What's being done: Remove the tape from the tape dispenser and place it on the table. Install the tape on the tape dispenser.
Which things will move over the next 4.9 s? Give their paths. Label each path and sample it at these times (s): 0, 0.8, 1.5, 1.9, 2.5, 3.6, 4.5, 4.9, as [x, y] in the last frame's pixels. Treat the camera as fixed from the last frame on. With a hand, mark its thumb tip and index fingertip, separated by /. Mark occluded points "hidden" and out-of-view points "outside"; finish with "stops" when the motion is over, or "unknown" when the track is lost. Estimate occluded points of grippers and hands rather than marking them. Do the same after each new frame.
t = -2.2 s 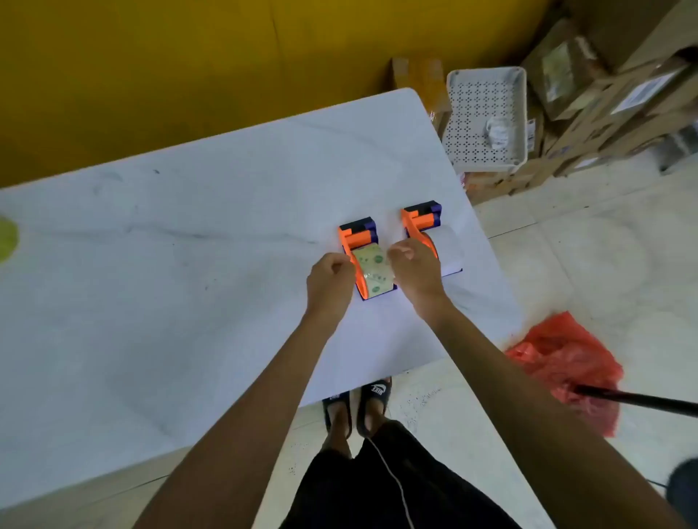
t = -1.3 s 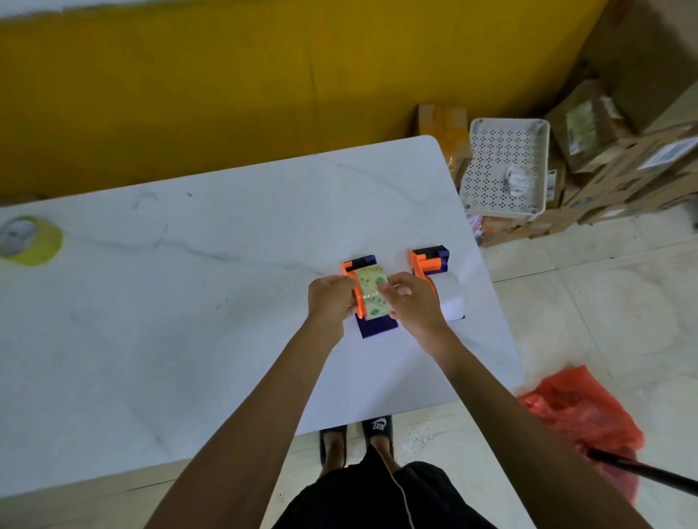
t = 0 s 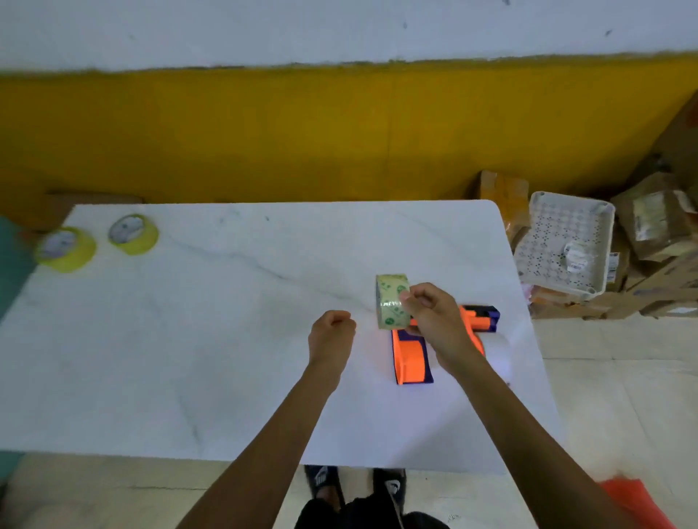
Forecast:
green-dotted tape roll: [393, 301] [65, 240] [142, 227] [169, 225] [175, 232] stops
yellow tape roll: [133, 233] [133, 233] [133, 233] [133, 233] [134, 233] outside [278, 252] [390, 319]
left hand: [350, 325]/[354, 317] outside [91, 213]/[105, 213] [121, 228]/[129, 223] [128, 243]/[136, 240] outside [250, 200]/[269, 217] [388, 310]/[397, 317]
right hand: [401, 294]/[403, 305] [67, 229]/[68, 243] [137, 220]/[144, 228] [158, 232]/[163, 235] [157, 240]/[163, 226] outside [222, 261]/[305, 195] [420, 288]/[431, 264]

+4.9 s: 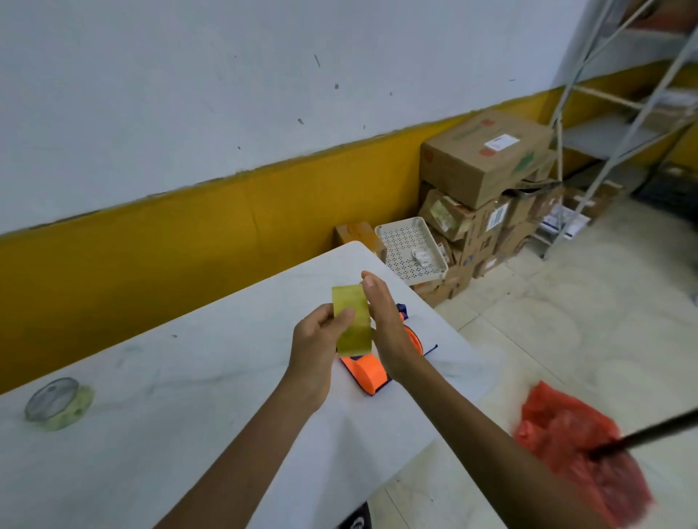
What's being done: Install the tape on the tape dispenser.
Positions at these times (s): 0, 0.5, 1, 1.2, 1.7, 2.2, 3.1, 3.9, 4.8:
yellow tape roll: [351, 320] [369, 313] [385, 332] [391, 337] [392, 334] [373, 321] [384, 351] [373, 372] [364, 371]
orange and blue tape dispenser: [365, 369] [365, 369] [365, 369] [365, 369] [365, 369] [365, 369] [365, 369] [343, 375] [352, 363]
left hand: [351, 307]/[358, 307] [374, 318]/[376, 302] [397, 338]/[394, 321] [408, 336]/[404, 328] [409, 328]/[403, 327] [368, 308]/[370, 312] [405, 338]/[385, 344] [336, 362]/[333, 374] [359, 347]/[360, 366]
right hand: [363, 278]/[357, 271] [366, 289]/[357, 280] [374, 305]/[373, 306] [378, 309]/[377, 314] [378, 298]/[381, 303] [371, 272]/[373, 279] [375, 323]/[370, 323] [369, 334]/[368, 334] [356, 334]/[353, 336]

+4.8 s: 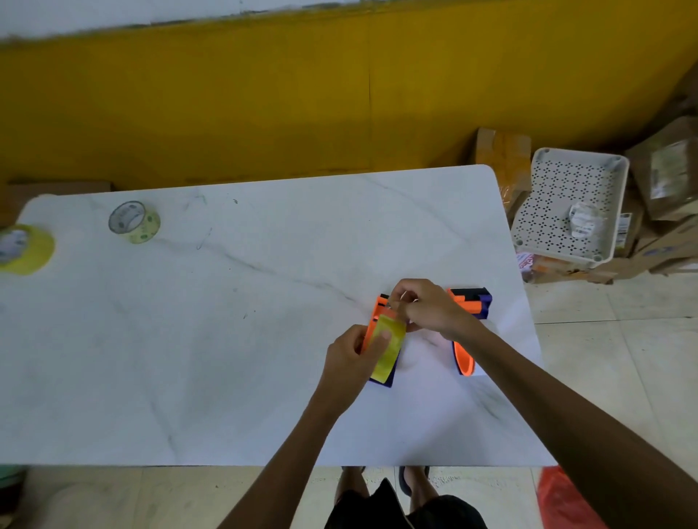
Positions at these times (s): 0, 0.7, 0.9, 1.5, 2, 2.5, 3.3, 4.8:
yellow tape roll: [387, 348] [384, 355] [384, 355] [379, 340] [375, 346] [370, 358] [371, 354] [372, 361]
left hand: [384, 331]/[374, 353] [387, 342]/[371, 363] [383, 337]/[366, 360] [387, 333]/[367, 349] [386, 327]/[367, 348] [380, 348]/[371, 355] [378, 344]/[371, 355] [374, 357]/[373, 356]
right hand: [398, 306]/[392, 308] [392, 313]/[393, 314] [394, 311]/[397, 319] [389, 303]/[400, 305] [391, 313]/[401, 313] [396, 322]/[404, 329] [375, 327]/[396, 313] [390, 319]/[397, 330]

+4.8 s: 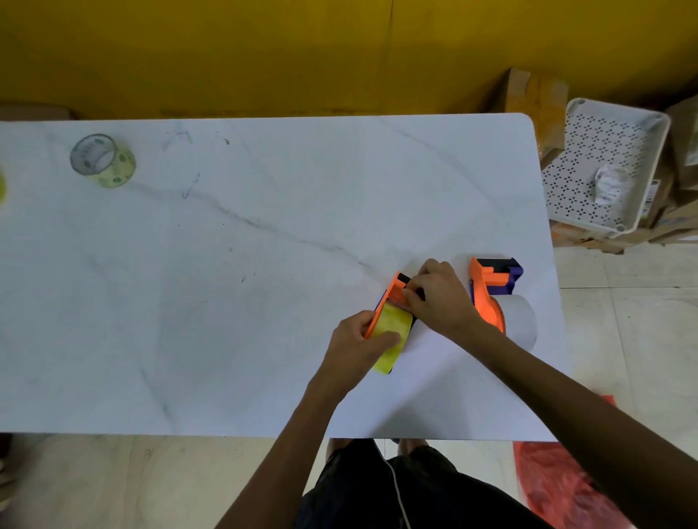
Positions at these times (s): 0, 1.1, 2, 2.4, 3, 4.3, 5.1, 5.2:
yellow tape roll: [390, 336] [394, 338] [401, 332] [399, 333] [394, 336] [376, 303] [395, 308] [398, 304]
orange and blue tape dispenser: [393, 310] [393, 309] [394, 304] [395, 307] [396, 308] [393, 268] [397, 288] [398, 283]
left hand: [397, 334]/[393, 331] [392, 334]/[390, 337] [392, 308]/[378, 335] [401, 303]/[372, 329] [407, 325]/[380, 334] [334, 246]/[345, 294] [367, 269]/[370, 301] [372, 266]/[370, 292]
right hand: [410, 290]/[416, 301] [401, 291]/[413, 302] [416, 284]/[417, 287] [411, 283]/[421, 286] [426, 275]/[422, 273] [391, 255]/[383, 254] [395, 256]/[411, 312] [409, 253]/[418, 312]

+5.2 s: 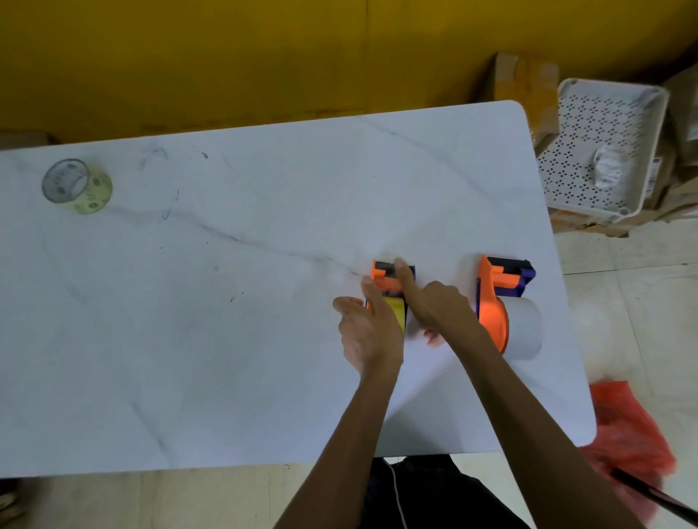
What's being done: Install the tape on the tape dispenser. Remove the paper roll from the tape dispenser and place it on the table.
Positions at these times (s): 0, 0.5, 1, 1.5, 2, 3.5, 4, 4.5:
yellow tape roll: [394, 316] [391, 325] [387, 333] stops
white paper roll: [523, 326] [523, 326] [536, 336] [560, 318] [583, 321] outside outside outside
orange and blue tape dispenser: [498, 298] [498, 298] [501, 295] [506, 304] [501, 311] [508, 288] stops
left hand: [362, 279]/[363, 306] [430, 297]/[425, 287] [505, 313]/[507, 320] [515, 297]/[528, 299] [524, 311]/[517, 296] outside outside outside
right hand: [401, 262]/[416, 322] [573, 295]/[568, 314] [522, 301]/[523, 312] [543, 283]/[543, 294] [571, 284]/[564, 293] outside outside outside

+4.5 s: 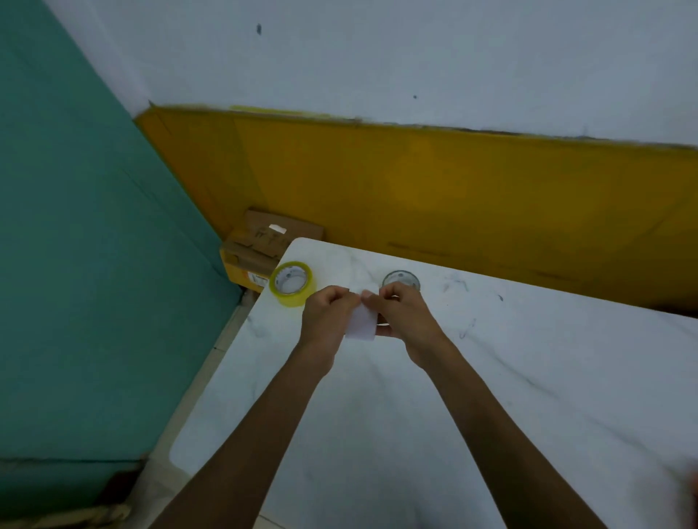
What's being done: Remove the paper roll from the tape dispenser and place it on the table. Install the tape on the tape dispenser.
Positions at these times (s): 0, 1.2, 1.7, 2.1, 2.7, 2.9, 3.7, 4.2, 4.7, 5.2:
yellow tape roll: [292, 282] [292, 282] [290, 277] [298, 245] [351, 247] [358, 259] [455, 382] [575, 512] outside outside
white paper roll: [362, 316] [341, 284] stops
left hand: [354, 294]/[357, 297] [329, 280]/[326, 275] [298, 288]/[295, 284] [293, 238]/[298, 235] [343, 251]/[350, 243] [349, 265]/[357, 256] [469, 388]/[473, 386] outside outside outside
right hand: [366, 291]/[376, 302] [368, 279]/[371, 285] [361, 277]/[360, 283] [331, 228]/[339, 235] [351, 205]/[354, 210] [350, 224]/[365, 210] [471, 342]/[462, 337] [619, 471]/[624, 482] outside outside

